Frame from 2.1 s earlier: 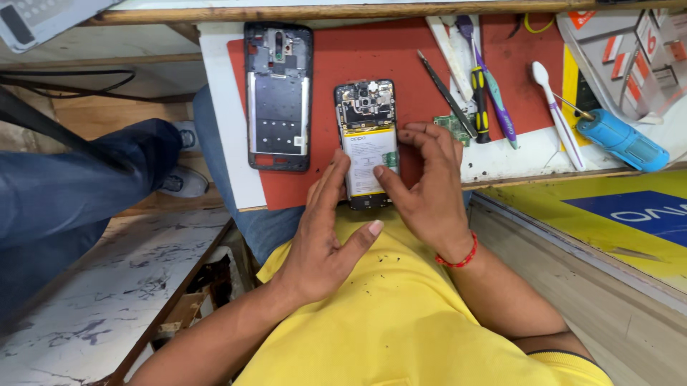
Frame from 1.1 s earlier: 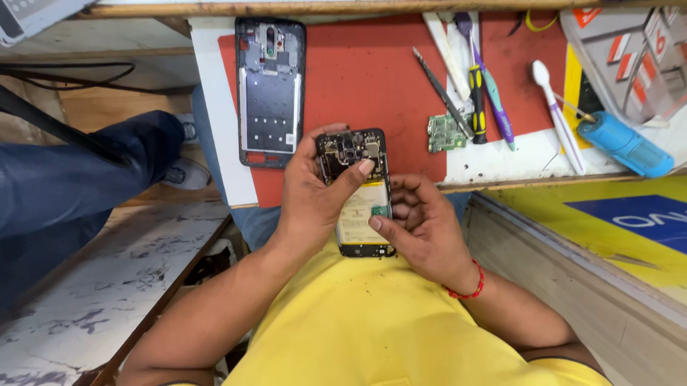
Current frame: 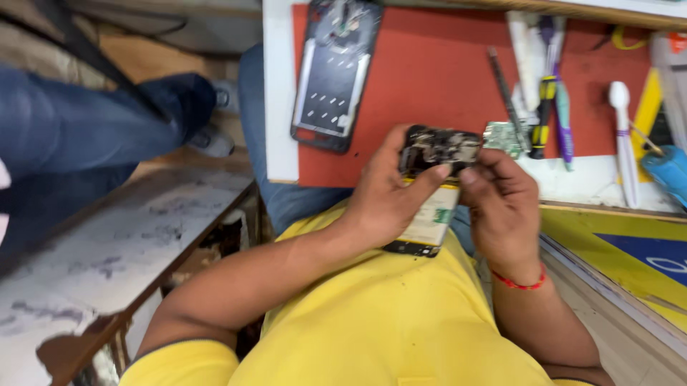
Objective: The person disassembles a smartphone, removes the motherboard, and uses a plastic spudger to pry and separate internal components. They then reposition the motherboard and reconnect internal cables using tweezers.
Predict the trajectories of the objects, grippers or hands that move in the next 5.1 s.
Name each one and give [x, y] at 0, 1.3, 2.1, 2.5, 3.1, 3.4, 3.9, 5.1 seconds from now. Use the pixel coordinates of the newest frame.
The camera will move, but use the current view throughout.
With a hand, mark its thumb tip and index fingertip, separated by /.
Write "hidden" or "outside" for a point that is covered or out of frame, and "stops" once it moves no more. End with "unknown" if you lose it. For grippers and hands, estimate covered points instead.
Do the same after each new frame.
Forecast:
opened smartphone with exposed battery and motherboard: [432, 190] [423, 198] stops
left hand: [447, 167]/[439, 138] [438, 164]/[441, 151] [415, 186]/[430, 169] [413, 178]/[433, 165] [419, 180]/[427, 184] [415, 178]/[422, 187] [410, 180]/[413, 193] [412, 188]/[411, 192]
right hand: [468, 174]/[467, 158] [461, 174]/[456, 163] [458, 169]/[454, 160] [462, 170]/[456, 158] [424, 187]/[451, 150] [421, 185]/[448, 148] [417, 191]/[446, 146] [432, 186]/[448, 154]

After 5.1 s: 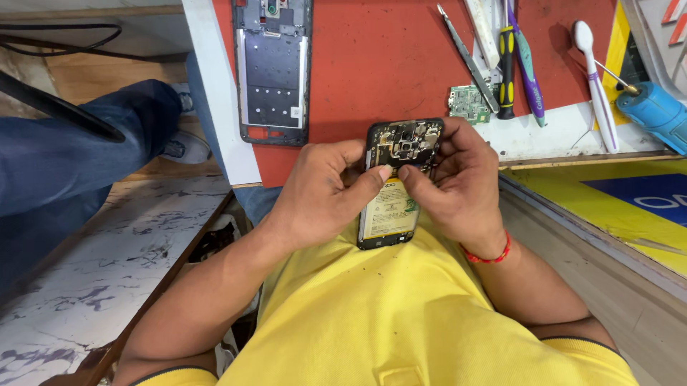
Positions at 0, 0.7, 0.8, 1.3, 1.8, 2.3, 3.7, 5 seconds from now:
opened smartphone with exposed battery and motherboard: [395, 183] [394, 184] [394, 183] [396, 170] [401, 176] [398, 173] [392, 175] [391, 114]
left hand: [381, 174]/[382, 177] [383, 173]/[392, 164] [380, 173]/[384, 174] [380, 163]/[389, 158] [388, 169]/[395, 161] [387, 169]/[396, 160] [364, 184]/[416, 86] [386, 114]/[380, 40]
right hand: [403, 168]/[415, 131] [419, 169]/[424, 150] [414, 166]/[423, 148] [432, 158]/[426, 140] [425, 164]/[428, 153] [434, 172]/[430, 151] [431, 192]/[405, 190] [415, 123]/[413, 122]

